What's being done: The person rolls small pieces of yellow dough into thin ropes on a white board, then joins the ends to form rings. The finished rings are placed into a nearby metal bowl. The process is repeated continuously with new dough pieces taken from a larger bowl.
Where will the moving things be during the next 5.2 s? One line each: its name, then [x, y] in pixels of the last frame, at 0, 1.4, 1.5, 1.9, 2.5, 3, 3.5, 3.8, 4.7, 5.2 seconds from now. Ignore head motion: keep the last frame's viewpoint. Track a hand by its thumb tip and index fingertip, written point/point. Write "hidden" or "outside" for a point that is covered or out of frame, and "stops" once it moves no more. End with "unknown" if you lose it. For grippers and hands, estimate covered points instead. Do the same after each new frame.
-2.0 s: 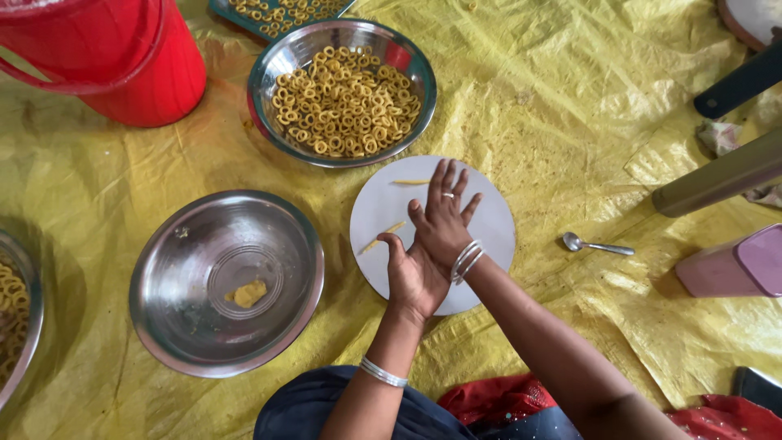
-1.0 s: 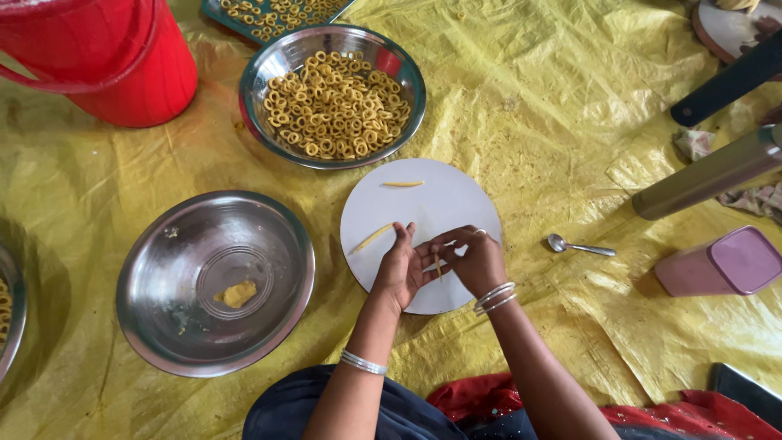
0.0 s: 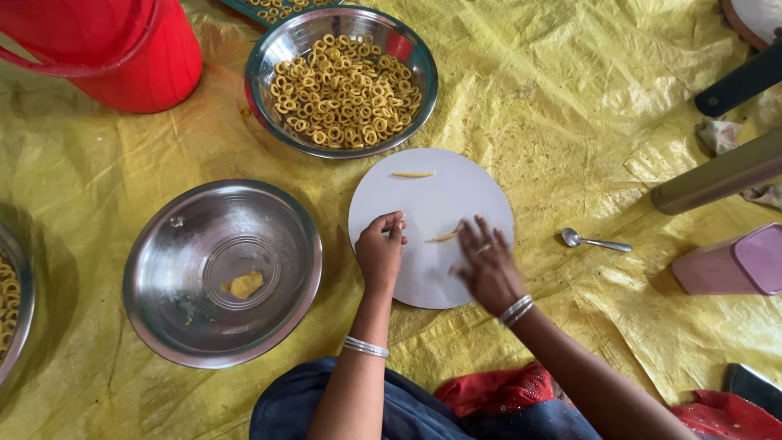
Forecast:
short yellow dough rope: [445, 237] [442, 234] [443, 224] [441, 226] [434, 237] [428, 247] [433, 232] [426, 235] [431, 248] [431, 255]
left hand: [400, 224]/[402, 218] [393, 222]/[396, 212] [393, 223]/[397, 213] [395, 223]/[399, 214] [393, 224]/[398, 213] [393, 225]/[396, 223] [420, 241]/[430, 246] [416, 228]/[420, 225] [428, 246]/[421, 224] [427, 249]/[416, 219]
right hand: [449, 264]/[460, 226] [428, 264]/[448, 226] [431, 260]/[454, 222] [424, 265]/[453, 222] [409, 250]/[432, 204] [434, 260]/[431, 243] [438, 235]/[439, 229] [437, 235]/[438, 229] [435, 243]/[429, 231] [435, 251]/[433, 246]

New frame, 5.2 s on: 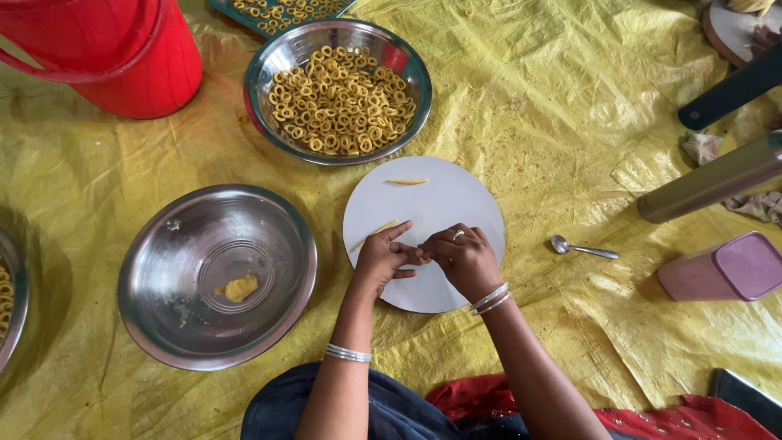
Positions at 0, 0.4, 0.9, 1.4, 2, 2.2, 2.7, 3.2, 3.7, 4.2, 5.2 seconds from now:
long yellow dough rope: [375, 233] [375, 233] [379, 232] [391, 234] [407, 231] [420, 242] [412, 231] [419, 218] [421, 244] [415, 248] [418, 227]
left hand: [421, 252]/[410, 223] [418, 253]/[408, 220] [375, 237]/[371, 224] [380, 241]/[388, 234] [370, 247]/[359, 220] [373, 258]/[357, 222] [383, 274]/[346, 217] [379, 281]/[347, 218] stops
right hand: [428, 253]/[426, 248] [424, 254]/[421, 243] [422, 162]/[423, 156] [412, 234]/[407, 223] [394, 264]/[410, 213] [396, 286]/[420, 234] [391, 267]/[417, 218] [378, 246]/[397, 202] [388, 280]/[407, 231] [400, 300]/[423, 246] [408, 252]/[433, 210]

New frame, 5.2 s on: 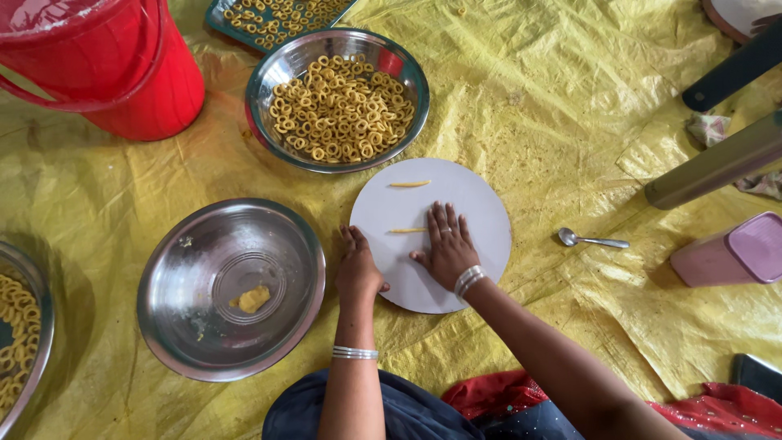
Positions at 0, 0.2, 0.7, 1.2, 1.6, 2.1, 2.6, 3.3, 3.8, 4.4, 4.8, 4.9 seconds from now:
long yellow dough rope: [419, 230] [418, 247] [420, 242] [419, 230] [414, 229] [418, 241] [418, 242] [419, 245] [420, 247] [417, 248] [411, 221] [412, 224]
left hand: [386, 288]/[348, 226] [386, 287]/[348, 225] [386, 287]/[348, 225] [384, 287]/[348, 226] [383, 286]/[346, 225] [366, 272]/[349, 229] [350, 262]/[347, 229] stops
right hand: [411, 255]/[434, 212] [420, 288]/[446, 240] [422, 268]/[451, 226] [411, 262]/[436, 215] [399, 264]/[422, 218] [397, 279]/[413, 239] [383, 283]/[399, 244] [378, 295]/[395, 248] [377, 301]/[397, 249] [394, 291]/[413, 239] [410, 219]/[436, 179] [410, 228]/[433, 188]

